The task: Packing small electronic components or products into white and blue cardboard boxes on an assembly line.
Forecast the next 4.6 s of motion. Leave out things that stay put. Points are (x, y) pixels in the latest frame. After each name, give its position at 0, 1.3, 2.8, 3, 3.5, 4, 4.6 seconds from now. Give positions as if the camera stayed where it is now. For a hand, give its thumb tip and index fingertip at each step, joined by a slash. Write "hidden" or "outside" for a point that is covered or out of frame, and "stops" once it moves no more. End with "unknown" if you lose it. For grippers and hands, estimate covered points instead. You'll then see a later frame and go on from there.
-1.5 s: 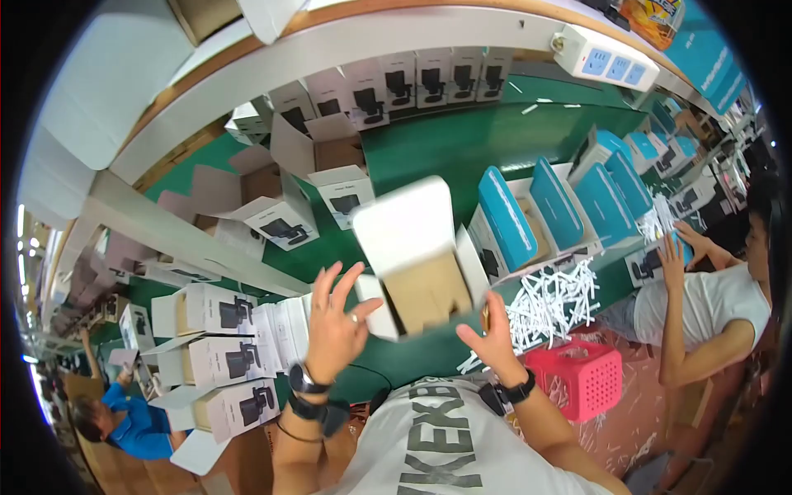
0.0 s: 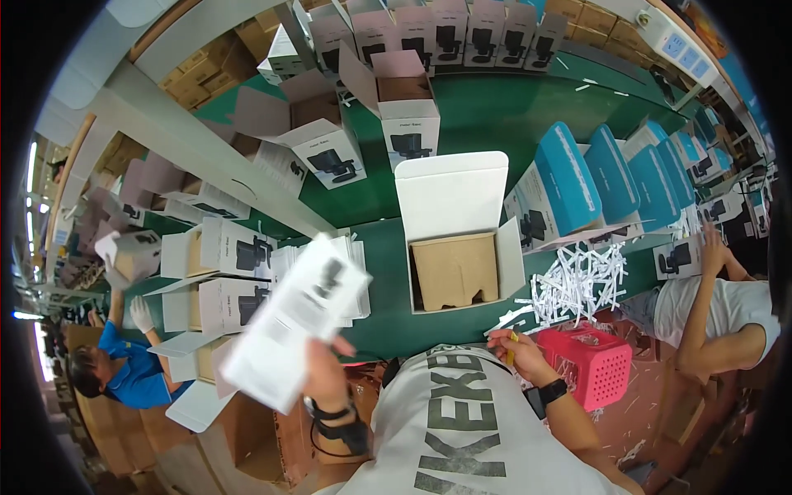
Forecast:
white product box with blue lid: (455, 260) (451, 262) (451, 264) (451, 253) (448, 254) (442, 263) (426, 289)
small yellow utility knife: (511, 346) (517, 255) (481, 266) (429, 246) (417, 266) (529, 234) (429, 309)
left hand: (319, 332)/(312, 314) (467, 320)/(472, 265) (451, 319)/(461, 285) (451, 323)/(458, 291) (445, 327)/(454, 296) (452, 324)/(454, 281) (432, 331)/(431, 300)
right hand: (501, 341)/(491, 337) (509, 250)/(513, 246) (472, 266)/(472, 252) (429, 251)/(430, 244) (412, 275)/(416, 261) (511, 221)/(508, 201) (434, 307)/(429, 297)

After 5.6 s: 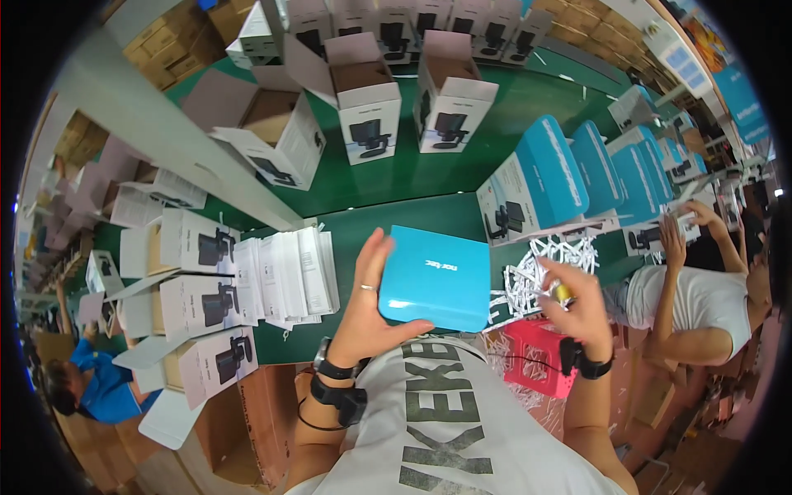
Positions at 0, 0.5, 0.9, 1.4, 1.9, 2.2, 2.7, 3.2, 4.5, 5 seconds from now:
white product box with blue lid: (436, 278) (456, 268) (451, 270) (449, 261) (452, 263) (450, 262) (459, 261) (493, 123) (505, 128) (505, 128)
white product box with blue lid: (365, 105) (365, 105) (365, 105) (365, 105) (365, 105) (365, 105) (365, 105) (365, 105) (437, 268) (439, 273)
small yellow utility knife: (561, 293) (517, 320) (503, 322) (490, 321) (552, 287) (496, 271) (495, 300) (507, 322) hidden hidden
left hand: (431, 313)/(405, 247) (439, 306)/(431, 272) (433, 324)/(437, 282) (465, 318)/(480, 271) (464, 308)/(477, 264) (461, 310)/(475, 267) (435, 304)/(454, 240) (496, 160)/(483, 119) unknown
right hand: (537, 307)/(537, 277) (484, 311)/(493, 285) (485, 310)/(487, 297) (481, 310)/(479, 295) (545, 262)/(544, 241) (486, 263)/(488, 244) (470, 297)/(479, 268) (500, 314)/(495, 307) (481, 268)/(481, 258) (486, 272)/(486, 263)

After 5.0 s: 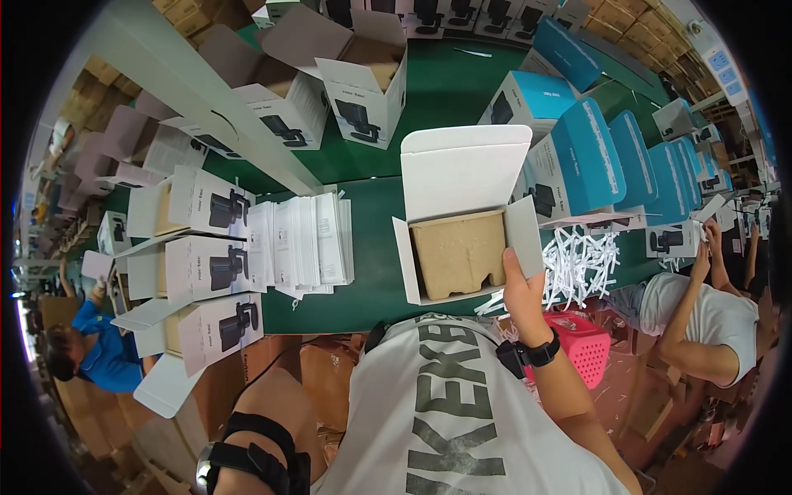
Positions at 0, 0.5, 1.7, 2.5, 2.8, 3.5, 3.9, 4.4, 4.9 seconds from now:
white product box with blue lid: (462, 241) (468, 239) (452, 243) (445, 238) (441, 235) (442, 237) (443, 238) (452, 227) (455, 227)
small yellow utility knife: hidden hidden (528, 292) (523, 259) (509, 237) (516, 255) (553, 286) (439, 213) (424, 227)
right hand: (508, 251)/(508, 242) (511, 248)/(512, 236) (513, 295)/(513, 284) (507, 259)/(508, 241) (506, 248)/(513, 235) (502, 253)/(508, 244) (546, 290)/(553, 277) (442, 221)/(441, 211) (412, 242)/(414, 228)

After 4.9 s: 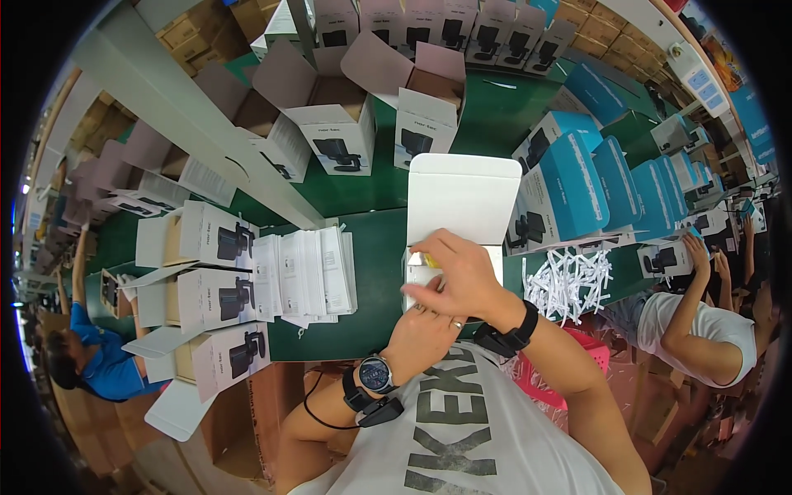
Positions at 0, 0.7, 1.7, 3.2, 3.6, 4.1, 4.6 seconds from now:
white product box with blue lid: (455, 257) (458, 265) (454, 290) (472, 272) (470, 270) (476, 264) (505, 142)
small yellow utility knife: (429, 260) (584, 291) (520, 299) (523, 324) (508, 331) (510, 319) (516, 320)
left hand: (449, 325)/(462, 303) (454, 315)/(474, 284) (464, 331)/(463, 304) (445, 313)/(445, 281) (480, 322)/(494, 277) (468, 303)/(486, 246) (509, 164)/(510, 118)
right hand: (419, 274)/(421, 261) (568, 283)/(570, 275) (509, 308)/(497, 281) (504, 316)/(514, 294) (499, 317)/(498, 298) (500, 307)/(497, 292) (510, 315)/(506, 307)

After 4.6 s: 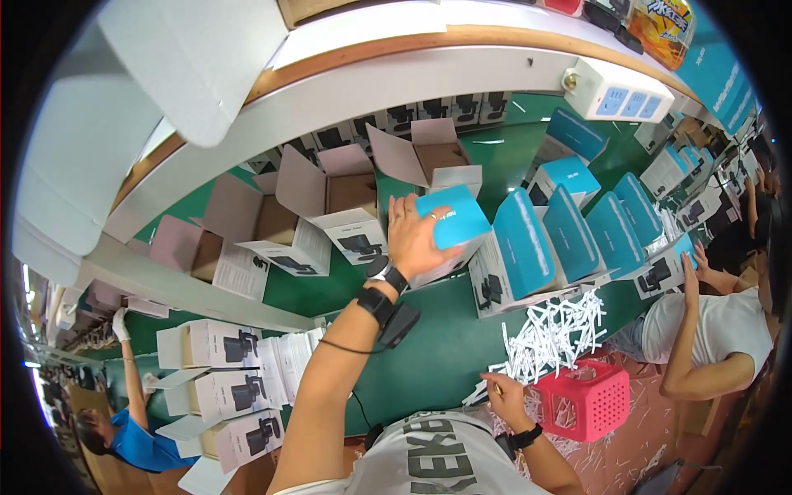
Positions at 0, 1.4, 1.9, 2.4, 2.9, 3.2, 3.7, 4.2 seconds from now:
white product box with blue lid: (350, 217) (350, 217) (443, 327) (443, 351) (411, 376) stops
small yellow utility knife: (496, 387) (500, 384) (496, 391) (492, 398) (487, 405) (485, 400) (485, 401) (506, 372)
white instruction booklet: hidden hidden hidden (269, 366) (254, 410) (356, 415) (360, 414) hidden
left hand: (454, 251)/(444, 207) (419, 245)/(419, 221) (359, 373)/(381, 366) (275, 380)/(265, 378) (257, 423)/(251, 420) (361, 428)/(351, 402) (377, 423)/(357, 401) (399, 420)/(366, 377)
right hand: (490, 384)/(485, 377) (488, 377)/(487, 372) (470, 351)/(481, 329) (474, 357)/(473, 345) (475, 408)/(474, 402) (471, 405)/(468, 398) (475, 406)/(470, 401) (487, 382)/(484, 377)

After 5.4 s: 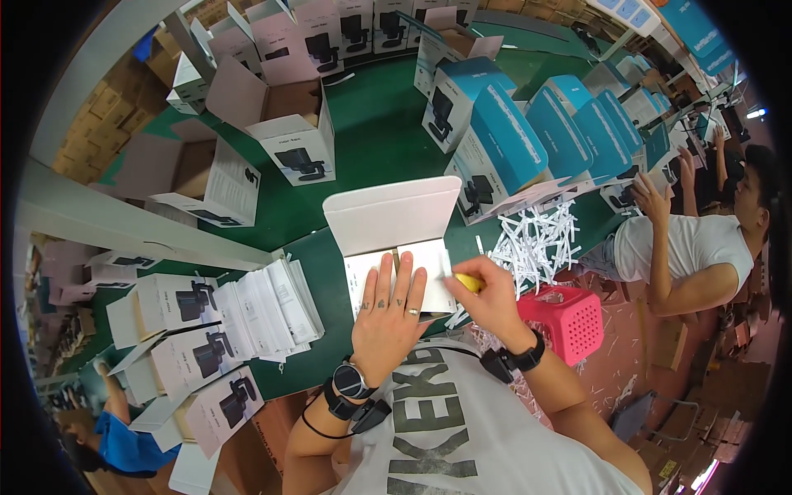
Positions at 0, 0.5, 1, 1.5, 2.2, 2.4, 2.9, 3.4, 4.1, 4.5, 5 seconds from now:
white product box with blue lid: (397, 272) (398, 270) (392, 256) (394, 258) (396, 288) (394, 297) (396, 319) (394, 310) (411, 305) stops
small yellow utility knife: (465, 281) (469, 266) (371, 256) (354, 277) (450, 305) (480, 313) (352, 299) (387, 324) (392, 327) (388, 325) hidden
left hand: (429, 321)/(422, 270) (422, 323)/(418, 283) (414, 321)/(420, 294) (411, 327)/(417, 298) (418, 336)/(413, 297) (405, 340)/(396, 309) (398, 345)/(392, 316) (411, 346)/(403, 316) (412, 352)/(404, 312) (413, 351)/(403, 312) (414, 345)/(413, 326)
right hand: (451, 286)/(459, 275) (463, 271)/(463, 257) (370, 260)/(369, 256) (361, 279)/(355, 268) (467, 276)/(451, 260) (469, 326)/(458, 312) (350, 317)/(342, 306) (384, 338)/(371, 329) (391, 329)/(374, 329) (385, 333)/(374, 326) (482, 326)/(472, 313)

